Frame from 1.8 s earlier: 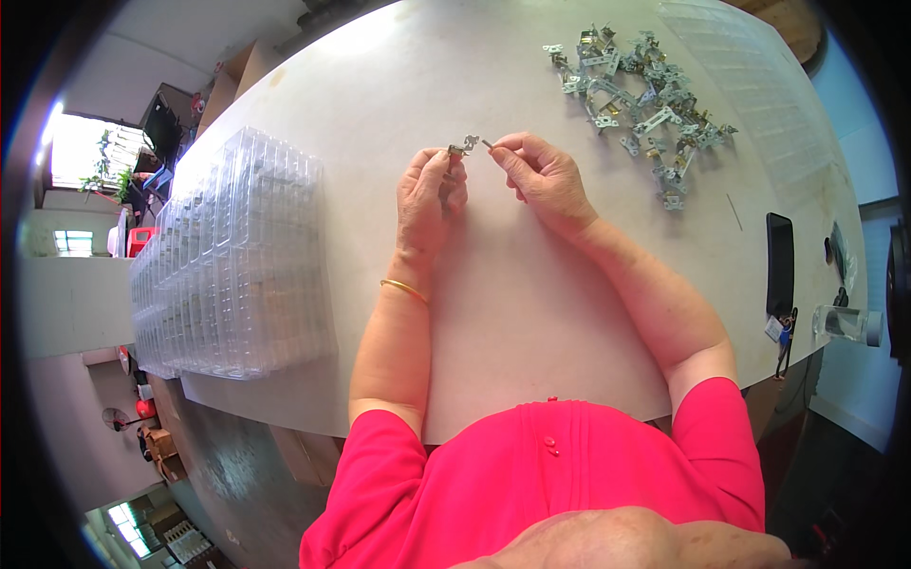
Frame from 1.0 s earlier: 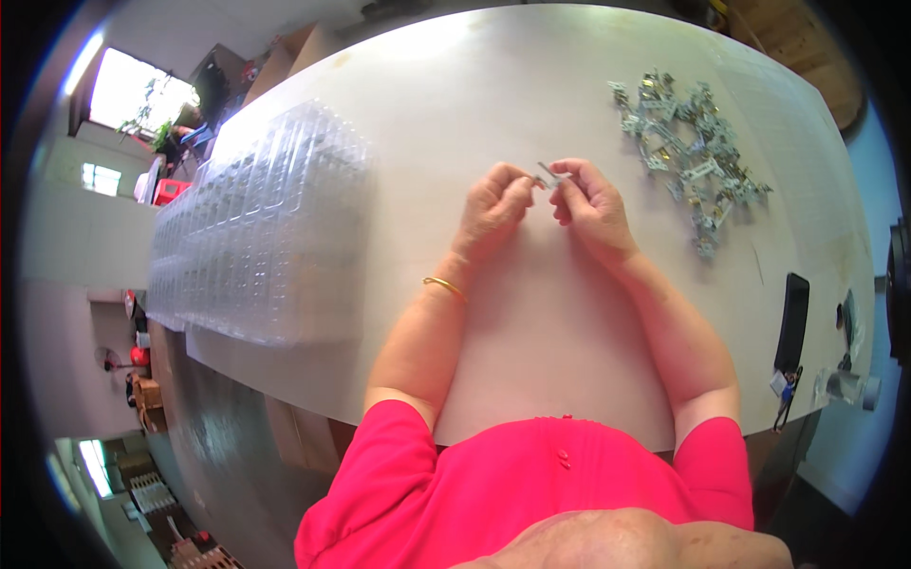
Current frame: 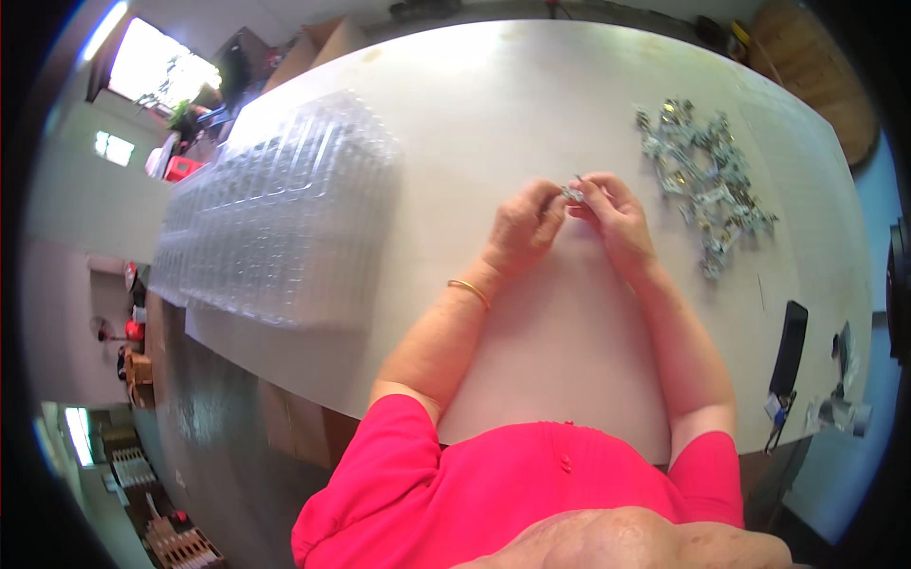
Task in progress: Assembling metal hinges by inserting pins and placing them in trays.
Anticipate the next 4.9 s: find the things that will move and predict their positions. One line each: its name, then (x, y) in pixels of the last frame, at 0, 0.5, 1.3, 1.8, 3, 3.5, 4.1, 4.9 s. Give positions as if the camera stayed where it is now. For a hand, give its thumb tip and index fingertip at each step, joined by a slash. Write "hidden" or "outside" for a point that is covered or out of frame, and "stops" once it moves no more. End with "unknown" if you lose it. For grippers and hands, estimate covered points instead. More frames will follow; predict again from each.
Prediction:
thin metal pin: (579, 181) (595, 172) (578, 183) (577, 181) (617, 160) (596, 176) (588, 180) (557, 192)
metal hinge bracket: (571, 193) (579, 197) (560, 181) (560, 176) (575, 183) (255, 205) (252, 228) hidden
left hand: (561, 201)/(559, 196) (562, 204)/(561, 191) (553, 198)/(545, 169) (551, 193)/(542, 168) (560, 200)/(555, 192) (261, 222)/(254, 215) (249, 237)/(247, 237) (396, 184)/(391, 185)
right hand: (593, 181)/(584, 181) (603, 178)/(594, 178) (585, 194)/(586, 190) (584, 193)/(582, 196) (618, 172)/(612, 166) (601, 182)/(595, 180) (595, 187)/(590, 183) (568, 198)/(567, 194)

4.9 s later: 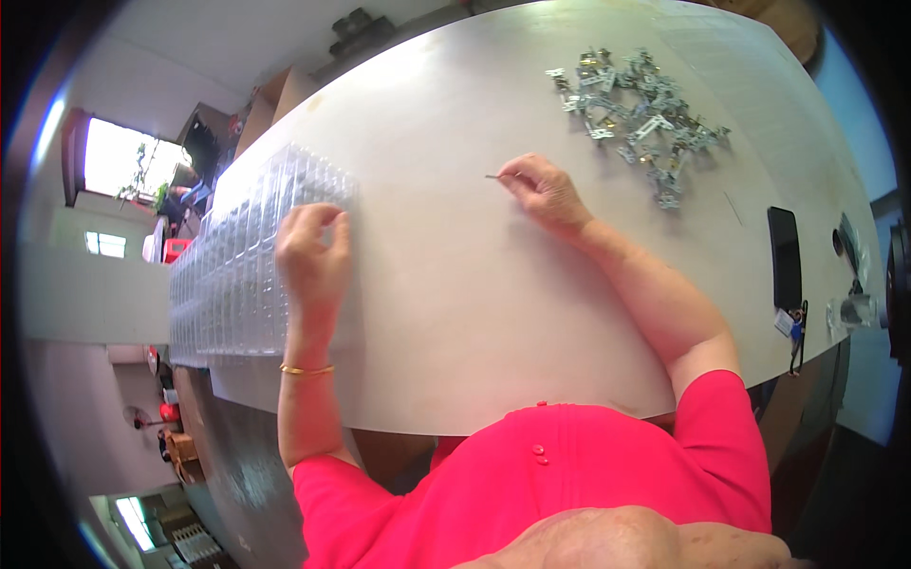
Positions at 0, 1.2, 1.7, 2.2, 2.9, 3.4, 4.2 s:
thin metal pin: (494, 176) hidden hidden (494, 174) (491, 181) (492, 180) (509, 136)
metal hinge bracket: hidden (542, 120) (453, 198) (476, 189) (474, 189) (493, 188) (508, 178)
metal hinge bracket: hidden (573, 108) (528, 150) stops
left hand: (340, 215)/(336, 217) (533, 122)/(528, 121) (426, 210)/(428, 211) (463, 200)/(455, 185) (464, 194)/(470, 198) (483, 196)/(485, 198) (495, 190)/(493, 187)
right hand: (506, 179)/(505, 175) (488, 210)/(490, 209) (490, 201)/(487, 206) (508, 179)/(506, 177) (505, 187)/(506, 188) (507, 186)/(506, 180) (512, 149)/(510, 149)

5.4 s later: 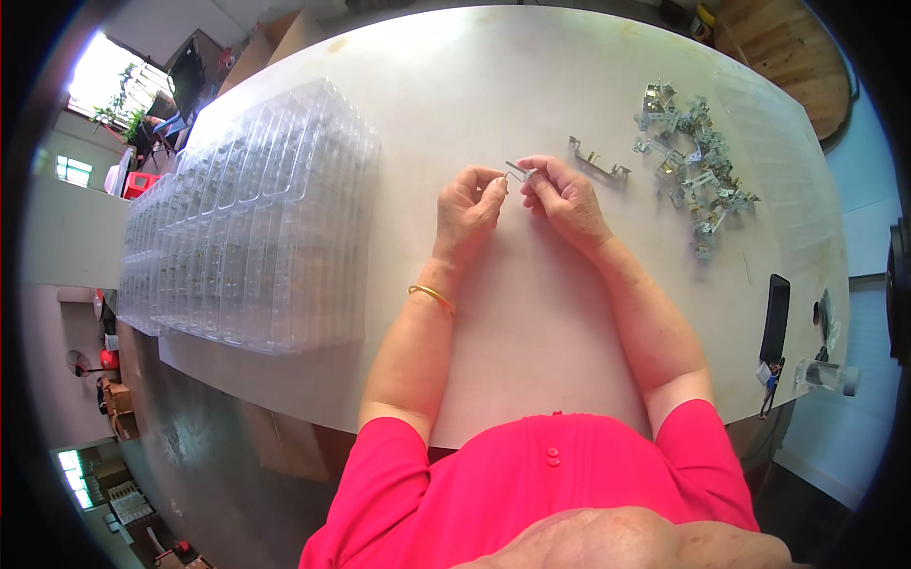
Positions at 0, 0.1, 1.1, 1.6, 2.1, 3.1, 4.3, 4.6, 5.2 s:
thin metal pin: (514, 166) (513, 169) (514, 175) (542, 152) (531, 154) (510, 163) (519, 164) (517, 163) (526, 159)
metal hinge bracket: (518, 176) (521, 179) (504, 179) (516, 162) (489, 176) (500, 170) (500, 163) (514, 175) (528, 186)
left hand: (503, 180)/(504, 181) (505, 182)/(505, 184) (495, 174)/(505, 181) (499, 171)/(503, 148) (477, 161)/(494, 156) (491, 172)/(494, 169) (487, 169)/(498, 174) (500, 176)/(503, 175) (521, 191)/(518, 186)
right hand: (533, 176)/(521, 172) (537, 178)/(520, 175) (528, 183)/(524, 185) (550, 158)/(539, 160) (536, 160)/(527, 161) (522, 174)/(520, 165) (527, 174)/(522, 168) (534, 174)/(524, 168) (535, 167)/(528, 167)

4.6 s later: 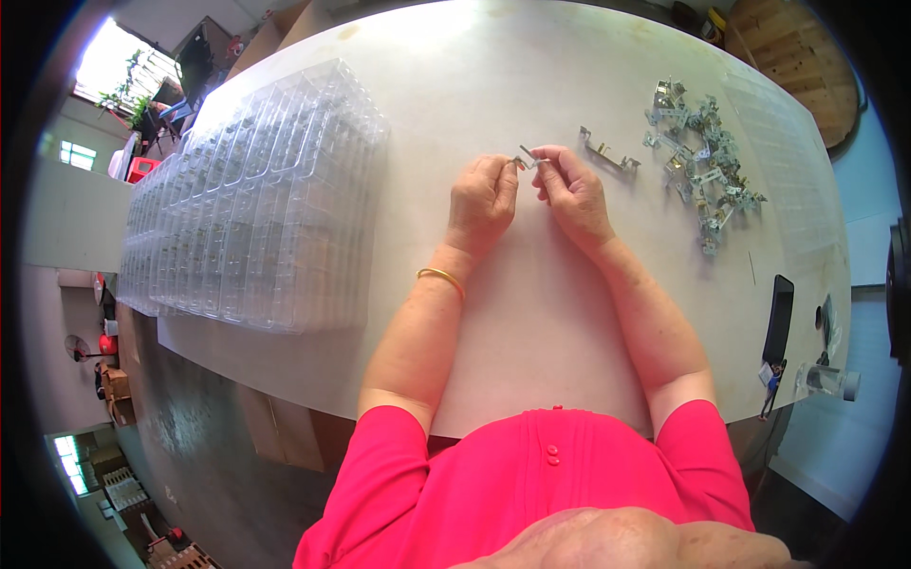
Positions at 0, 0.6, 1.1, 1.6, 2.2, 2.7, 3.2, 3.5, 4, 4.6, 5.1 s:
thin metal pin: (527, 152) (536, 148) (540, 148) (557, 134) (534, 158) (547, 139) (568, 135) (562, 135) (569, 129) (552, 133) (550, 136)
metal hinge bracket: (524, 164) (537, 175) (529, 172) (538, 162) (520, 148) (517, 143) (536, 166) (545, 163) (518, 137) (229, 130) (250, 122)
left hand: (509, 164)/(512, 163) (530, 179)/(527, 175) (527, 178)/(520, 164) (517, 170)/(520, 161) (509, 166)/(499, 144) (504, 161)/(495, 144) (533, 173)/(522, 158) (536, 177)/(532, 166) (509, 161)/(501, 149) (228, 130)/(226, 135) (254, 128)/(247, 134)
right hand: (543, 164)/(533, 158) (544, 157)/(538, 156) (547, 153)/(540, 155) (564, 141)/(558, 141) (542, 163)/(542, 162) (549, 155)/(548, 157) (573, 144)/(565, 144) (569, 145)/(562, 145) (573, 140)/(567, 137) (557, 140)/(550, 142) (554, 142)/(548, 143)

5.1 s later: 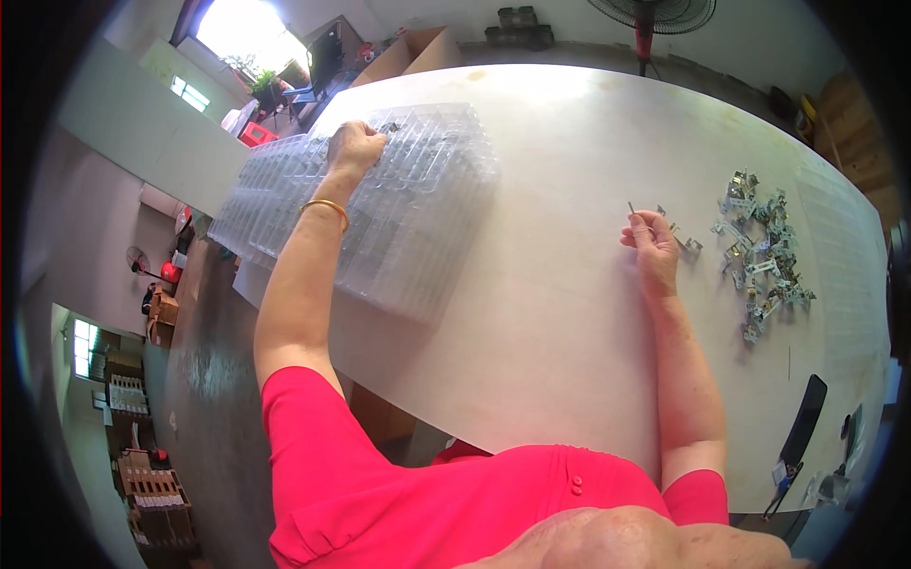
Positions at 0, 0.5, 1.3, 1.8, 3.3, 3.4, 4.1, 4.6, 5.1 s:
thin metal pin: (632, 209) (626, 213) (595, 227) (575, 236) (611, 214) (609, 214) (616, 217) (623, 218) (616, 213)
metal hinge bracket: (682, 240) (682, 240) (684, 241) (670, 182) (602, 216) (604, 218) (604, 224) (611, 233) (599, 208)
left hand: (384, 138)/(376, 141) (384, 136)/(376, 137) (660, 229)/(667, 229) (649, 181)/(648, 179) (584, 211)/(594, 209) (589, 215)/(597, 213) (606, 227)/(602, 218) (611, 235)/(609, 226) (585, 209)/(589, 205)
right hand: (634, 216)/(630, 216) (627, 220)/(624, 219) (591, 248)/(590, 227) (589, 242)/(587, 239) (619, 225)/(617, 223) (619, 225)/(618, 221) (622, 225)/(619, 222) (627, 224)/(626, 219) (621, 222)/(619, 221)

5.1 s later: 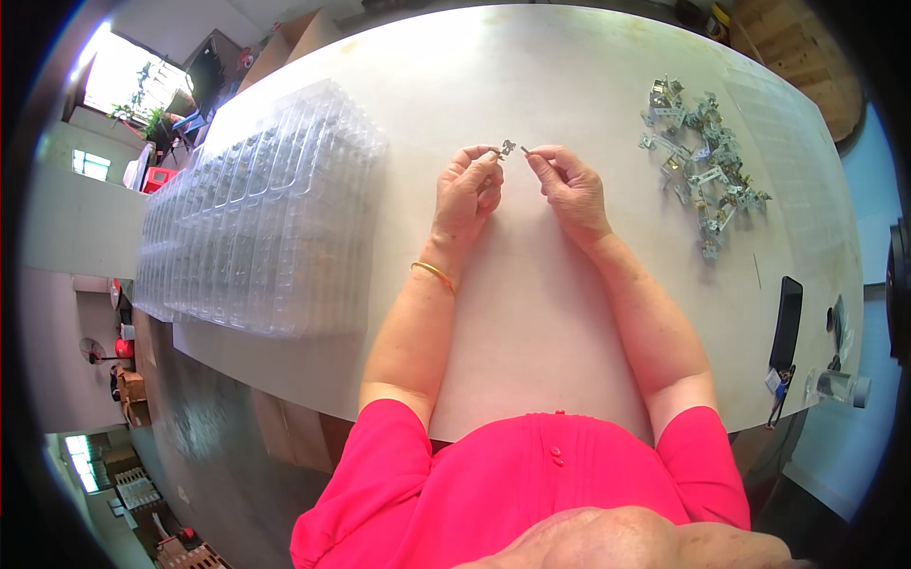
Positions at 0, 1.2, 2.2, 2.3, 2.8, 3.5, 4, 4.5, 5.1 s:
thin metal pin: (525, 151) (531, 153) (548, 139) (542, 142) (517, 149) (515, 155) (526, 149) (520, 151) (518, 153)
metal hinge bracket: (503, 151) (533, 187) (514, 153) (506, 152) (499, 147) (506, 160) (525, 172) (502, 151) (517, 164)
left hand: (489, 155)/(493, 150) (527, 187)/(522, 182) (494, 157)/(497, 134) (490, 155)/(495, 137) (486, 152)/(494, 152) (495, 159)/(496, 158) (516, 172)/(514, 167) (486, 153)/(492, 156) (504, 165)/(505, 163)
right hand: (533, 159)/(531, 159) (537, 164)/(529, 170) (555, 146)/(545, 146) (549, 149)/(539, 150) (528, 156)/(523, 161) (526, 164)/(526, 154) (531, 160)/(530, 158) (530, 161)/(528, 164) (536, 165)/(529, 158)

